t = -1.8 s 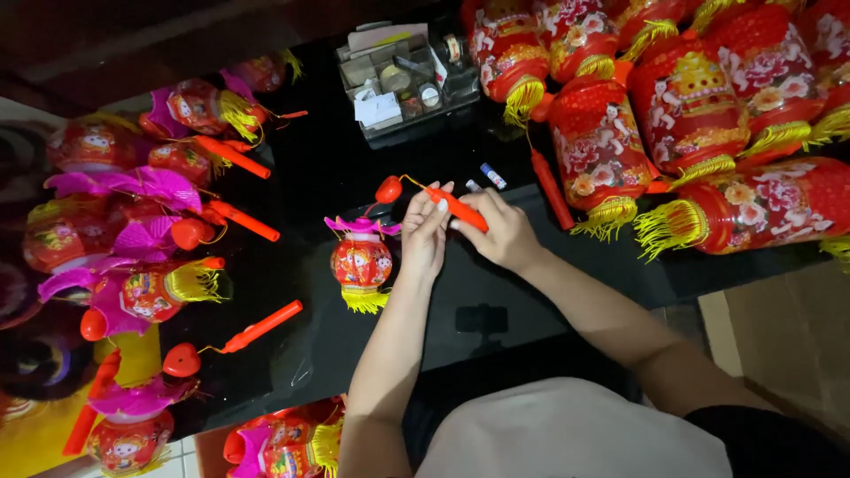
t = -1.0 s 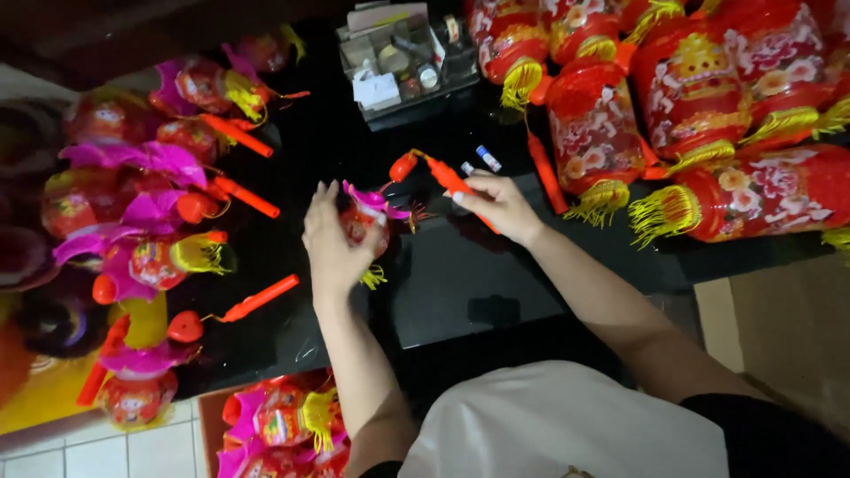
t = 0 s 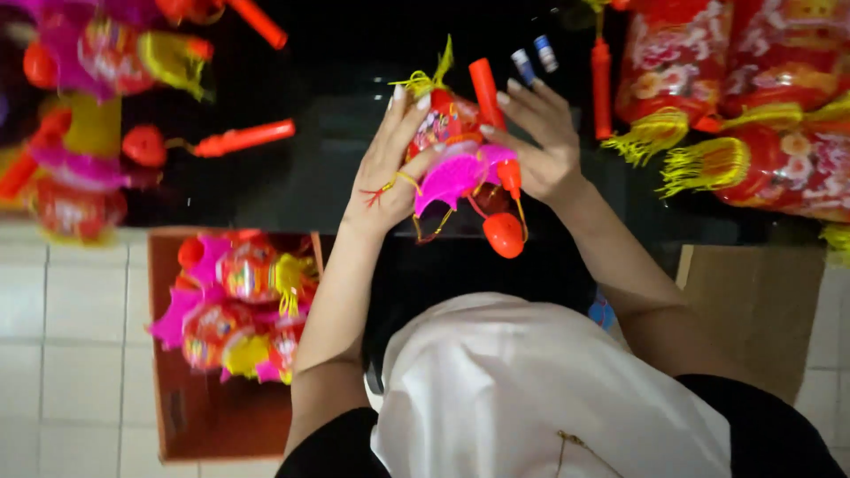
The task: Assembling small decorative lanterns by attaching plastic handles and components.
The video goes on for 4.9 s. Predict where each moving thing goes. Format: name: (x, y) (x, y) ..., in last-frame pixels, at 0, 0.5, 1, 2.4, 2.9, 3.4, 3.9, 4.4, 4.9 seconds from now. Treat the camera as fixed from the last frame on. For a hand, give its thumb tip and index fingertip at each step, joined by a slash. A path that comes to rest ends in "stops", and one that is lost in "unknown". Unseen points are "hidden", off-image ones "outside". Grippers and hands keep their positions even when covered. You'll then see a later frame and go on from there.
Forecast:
small red lantern with pink roof and handle: (448, 139) (284, 285) (220, 340) (278, 316) (278, 316) hidden hidden hidden hidden
small red lantern with pink roof: (77, 204) hidden hidden (116, 123) (504, 62) (477, 69) (457, 77) (441, 76) (456, 87)
red plastic handle tube: (252, 135) (252, 135) (252, 135) (264, 101) (424, 127) (518, 143) (516, 112) (501, 115) (507, 116)
left hand: (435, 157)/(421, 105) (299, 283)/(258, 280) (277, 334)/(185, 352) (194, 156)/(19, 112) (526, 123)/outside (453, 54)/(468, 53) (431, 73)/(463, 53) (417, 55)/(447, 49) (431, 83)/(445, 66)
right hand: (488, 154)/(482, 129) (326, 241)/(309, 218) (283, 314)/(256, 285) (454, 158)/(464, 103) (537, 93)/(557, 15) (527, 41)/(520, 68) (527, 54)/(514, 23) (512, 66)/(491, 59) (518, 60)/(497, 69)

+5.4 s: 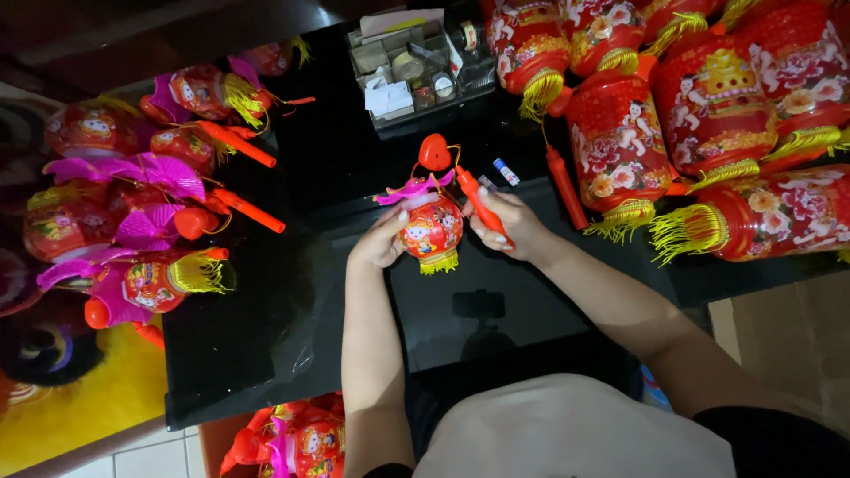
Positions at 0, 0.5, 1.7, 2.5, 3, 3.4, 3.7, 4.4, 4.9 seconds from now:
small red lantern with pink roof: (430, 226) (429, 222) (472, 293) (380, 248) (381, 244) (373, 236) (371, 236) (360, 240) (360, 240)
red plastic handle tube: (487, 214) (487, 211) (526, 258) (493, 222) (494, 225) (486, 216) (481, 207) (475, 200) (478, 201)
left hand: (410, 211)/(424, 194) (404, 200)/(428, 194) (478, 299)/(493, 312) (394, 252)/(349, 237) (473, 194)/(487, 181) (456, 198)/(461, 183) (448, 198)/(449, 183) (437, 191)/(439, 180) (439, 195)/(440, 185)
right hand: (482, 192)/(467, 214) (483, 185)/(465, 209) (537, 299)/(508, 291) (482, 204)/(469, 218) (486, 207)/(487, 231) (485, 208)/(490, 235) (481, 213)/(483, 213) (490, 210)/(487, 199) (487, 208)/(485, 195)

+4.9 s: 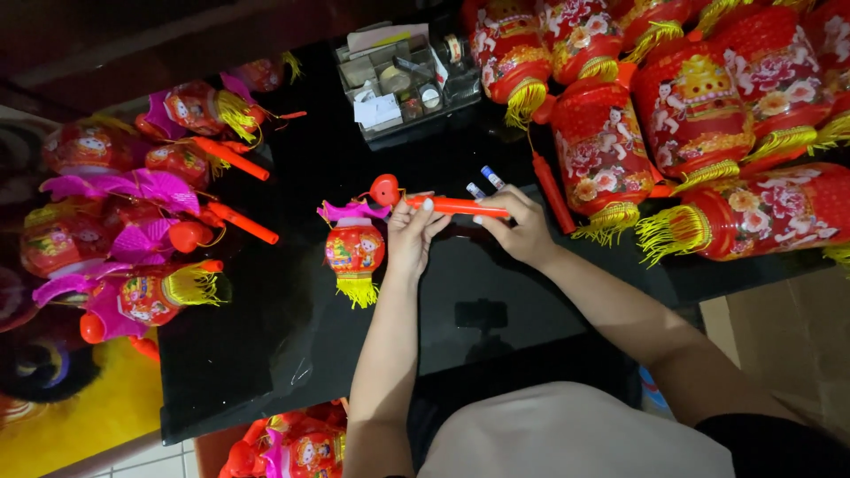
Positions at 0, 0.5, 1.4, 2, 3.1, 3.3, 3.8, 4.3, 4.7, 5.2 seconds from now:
red plastic handle tube: (467, 207) (466, 210) (463, 194) (439, 213) (453, 224) (455, 225) (464, 235) stops
blue and white battery: (493, 178) (493, 178) (493, 178) hidden hidden hidden (510, 199) (511, 206) (509, 207) (501, 198)
left hand: (429, 203)/(430, 193) (430, 199)/(430, 201) (416, 197)/(421, 203) (427, 197)/(425, 203) (455, 206)/(448, 213) (458, 207)/(450, 217) (476, 228)/(452, 228) (479, 234)/(452, 231) stops
right hand: (476, 214)/(474, 201) (475, 217)/(470, 204) (485, 207)/(479, 198) (471, 194)/(473, 173) (474, 197)/(479, 181) (477, 205)/(481, 194) (497, 167)/(499, 159) (498, 174)/(497, 167) (495, 179)/(493, 172) (477, 200)/(480, 193)

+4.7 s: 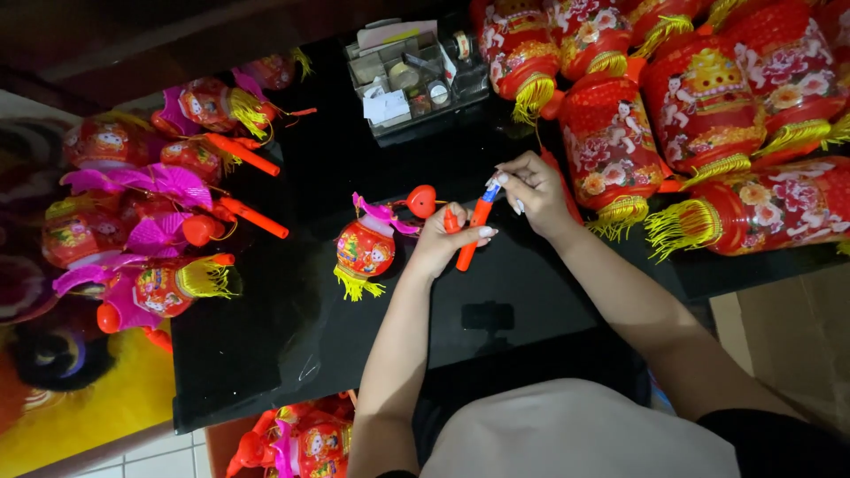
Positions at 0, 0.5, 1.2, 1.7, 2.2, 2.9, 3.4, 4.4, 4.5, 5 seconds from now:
red plastic handle tube: (473, 234) (472, 231) (477, 232) (476, 231) (476, 232) (469, 227) (460, 200) (460, 214) stops
blue and white battery: (517, 203) (509, 194) (495, 189) (499, 189) (500, 190) (475, 193) (437, 180) hidden hidden hidden
left hand: (489, 232)/(462, 226) (489, 233)/(462, 227) (494, 239)/(462, 233) (491, 234)/(461, 229) (492, 232)/(462, 228) (486, 222)/(456, 223) (455, 198)/(447, 207) (423, 189)/(432, 189) (423, 192)/(430, 189) (440, 196)/(435, 181)
right hand: (503, 175)/(501, 168) (485, 195)/(488, 188) (496, 198)/(483, 171) (499, 183)/(498, 168) (496, 185)/(495, 169) (481, 197)/(469, 179) (474, 229)/(467, 189) (466, 222)/(457, 209) (465, 221)/(455, 210) (474, 213)/(460, 213)

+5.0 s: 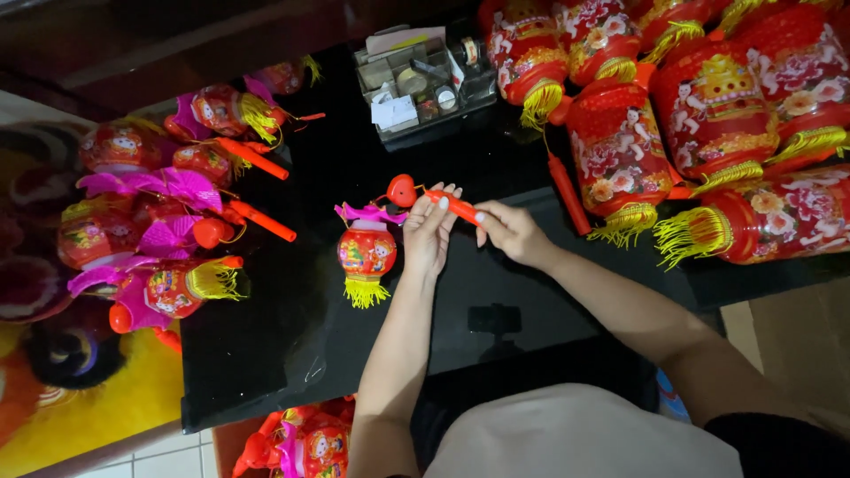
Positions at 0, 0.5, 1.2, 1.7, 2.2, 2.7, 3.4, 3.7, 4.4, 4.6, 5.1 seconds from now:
small red lantern with pink roof: (367, 251) (367, 251) (367, 251) (367, 251) (367, 251) (375, 241) (374, 240) (374, 237) (441, 212) (511, 205) (533, 303)
red plastic handle tube: (465, 211) (468, 209) (485, 223) (484, 225) (482, 222) (483, 227) (489, 232) (489, 230) (548, 231) (573, 222) (537, 209)
left hand: (447, 200)/(442, 185) (454, 203)/(448, 185) (457, 206)/(450, 184) (459, 206)/(452, 188) (463, 208)/(457, 188) (465, 211)/(456, 195) (465, 212)/(461, 204) (472, 220)/(468, 195) (490, 290)/(515, 246) (430, 242)/(437, 234) (459, 272)/(504, 220)
right hand: (481, 216)/(467, 217) (482, 217)/(471, 214) (482, 209)/(475, 225) (477, 223)/(470, 219) (477, 227)/(477, 217) (474, 232)/(474, 221) (479, 215)/(481, 233) (484, 204)/(504, 250) (557, 215)/(533, 244) (574, 219)/(539, 240) (556, 189)/(551, 239)

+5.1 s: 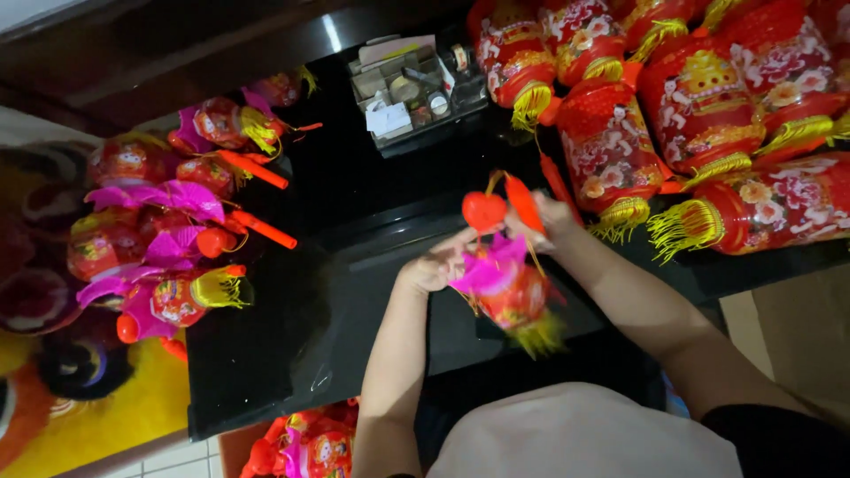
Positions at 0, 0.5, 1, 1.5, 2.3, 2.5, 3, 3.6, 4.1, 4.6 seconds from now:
small red lantern with pink roof: (509, 292) (464, 231) (446, 224) (458, 251) (460, 248) (460, 247) (458, 248) (457, 248) (459, 255) (452, 240)
red plastic handle tube: (526, 207) (499, 209) (498, 215) (500, 217) (497, 220) (497, 221) (497, 221) (501, 222) (508, 226) (493, 212)
left hand: (450, 270)/(493, 219) (420, 224)/(434, 196) (413, 202)/(441, 199) (437, 235)/(451, 211) (445, 229)/(453, 202) (445, 228)/(451, 201) (442, 229)/(450, 202) (441, 233)/(451, 212) (441, 239)/(457, 223) (469, 255)/(454, 207)
right hand: (543, 187)/(541, 236) (491, 188)/(474, 191) (494, 187)/(475, 204) (496, 190)/(481, 210) (488, 189)/(481, 205) (485, 194)/(479, 207) (488, 192)/(478, 204) (488, 193)/(475, 197) (492, 193)/(476, 200) (485, 231)/(481, 210)

